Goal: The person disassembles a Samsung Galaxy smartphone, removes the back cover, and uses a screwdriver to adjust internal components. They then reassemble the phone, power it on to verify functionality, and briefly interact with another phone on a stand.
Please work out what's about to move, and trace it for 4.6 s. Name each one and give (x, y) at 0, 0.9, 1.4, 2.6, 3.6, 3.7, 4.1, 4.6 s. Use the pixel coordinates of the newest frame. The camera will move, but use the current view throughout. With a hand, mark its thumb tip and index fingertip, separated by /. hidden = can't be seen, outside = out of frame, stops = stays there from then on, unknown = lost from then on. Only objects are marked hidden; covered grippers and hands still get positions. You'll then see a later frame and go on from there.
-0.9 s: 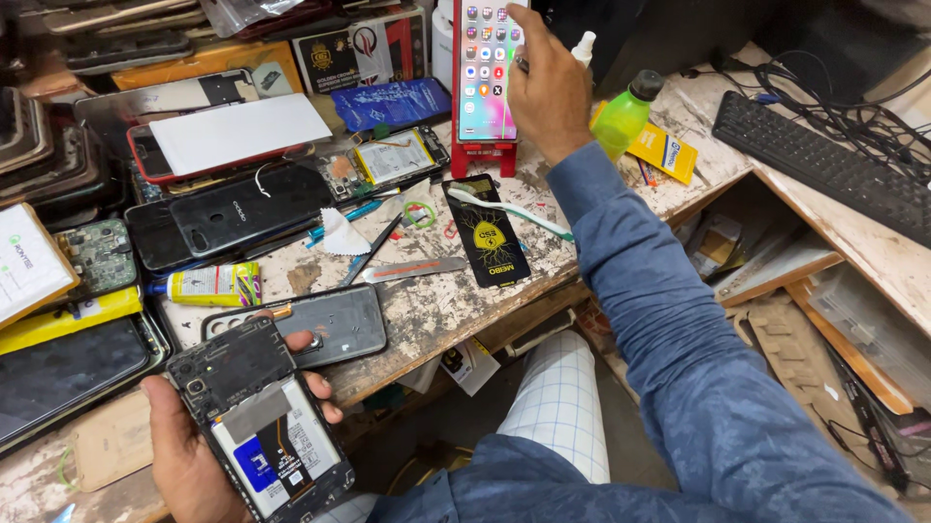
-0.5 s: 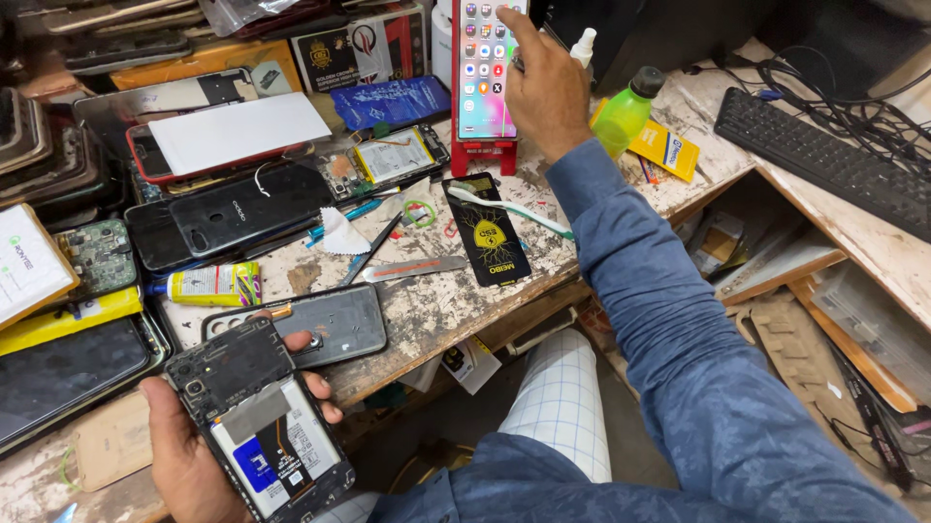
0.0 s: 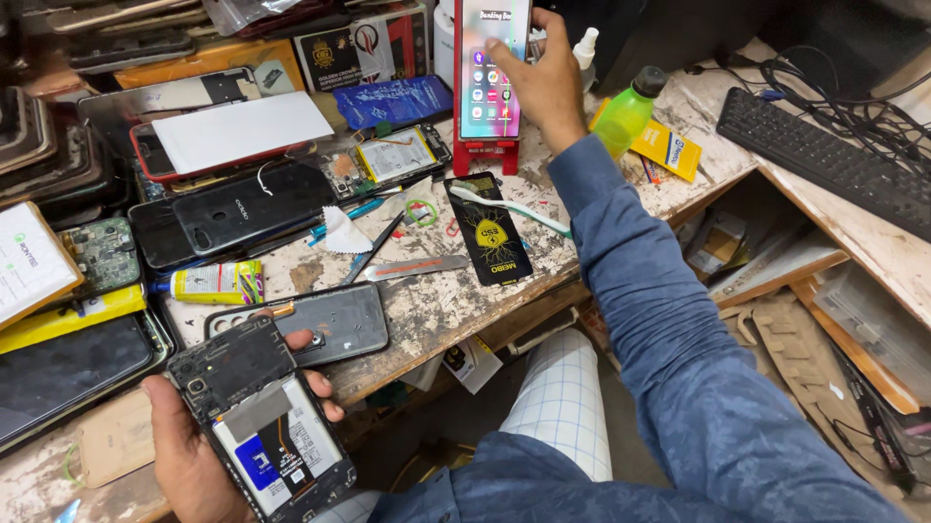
opened smartphone with exposed battery: (260, 418) (257, 417) (257, 421) (253, 417) (256, 416) (256, 417) (258, 421) (244, 428)
small metal screwdriver: hidden hidden (535, 105) hidden (548, 118) (547, 118) hidden hidden
left hand: (141, 380)/(263, 319) (141, 382)/(278, 336) (140, 386)/(260, 328) (134, 383)/(262, 328) (137, 379)/(271, 329) (139, 379)/(266, 327) (140, 385)/(261, 323) (121, 396)/(260, 337)
right hand: (496, 47)/(532, 16) (520, 91)/(513, 96) (494, 103)/(505, 94) (527, 97)/(520, 106) (515, 126)/(515, 101) (515, 120)/(516, 101) (534, 73)/(520, 83) (535, 77)/(515, 75)

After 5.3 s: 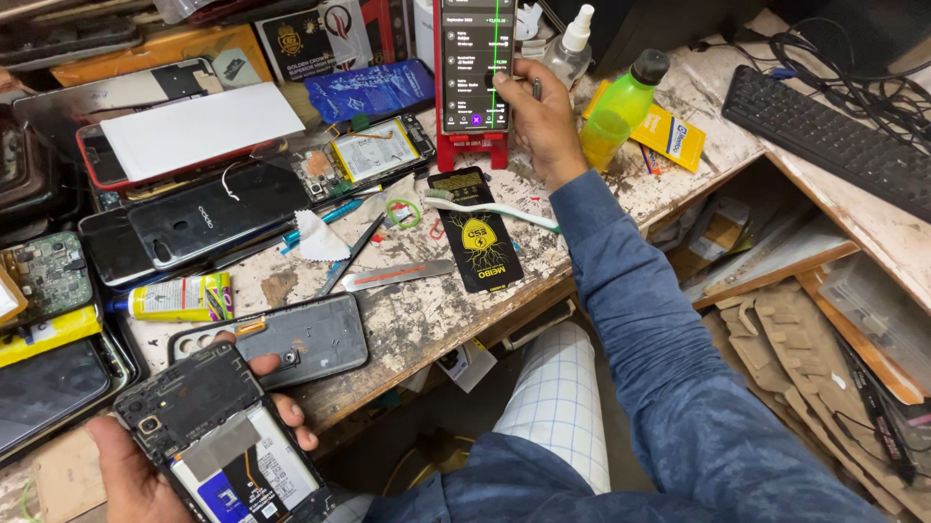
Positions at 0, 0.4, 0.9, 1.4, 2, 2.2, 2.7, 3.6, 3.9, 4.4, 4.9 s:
small metal screwdriver: (537, 89) (536, 85) hidden hidden (533, 86) (532, 78) (533, 75) hidden hidden (532, 38) (533, 64)
left hand: (86, 421)/(219, 345) (84, 422)/(219, 346) (83, 415)/(260, 358) (89, 414)/(250, 343) (98, 417)/(242, 344) (97, 420)/(228, 341) (97, 418)/(231, 336) (101, 414)/(234, 337) (103, 413)/(244, 342) (104, 415)/(242, 341) (99, 404)/(274, 349)
right hand: (500, 79)/(500, 71) (509, 74)/(501, 71) (521, 67)/(504, 65) (513, 70)/(505, 71) (491, 80)/(496, 73) (503, 66)/(498, 74) (494, 66)/(498, 66) (515, 36)/(501, 50) (512, 30)/(501, 47) (496, 13)/(492, 40) (497, 50)/(501, 65)

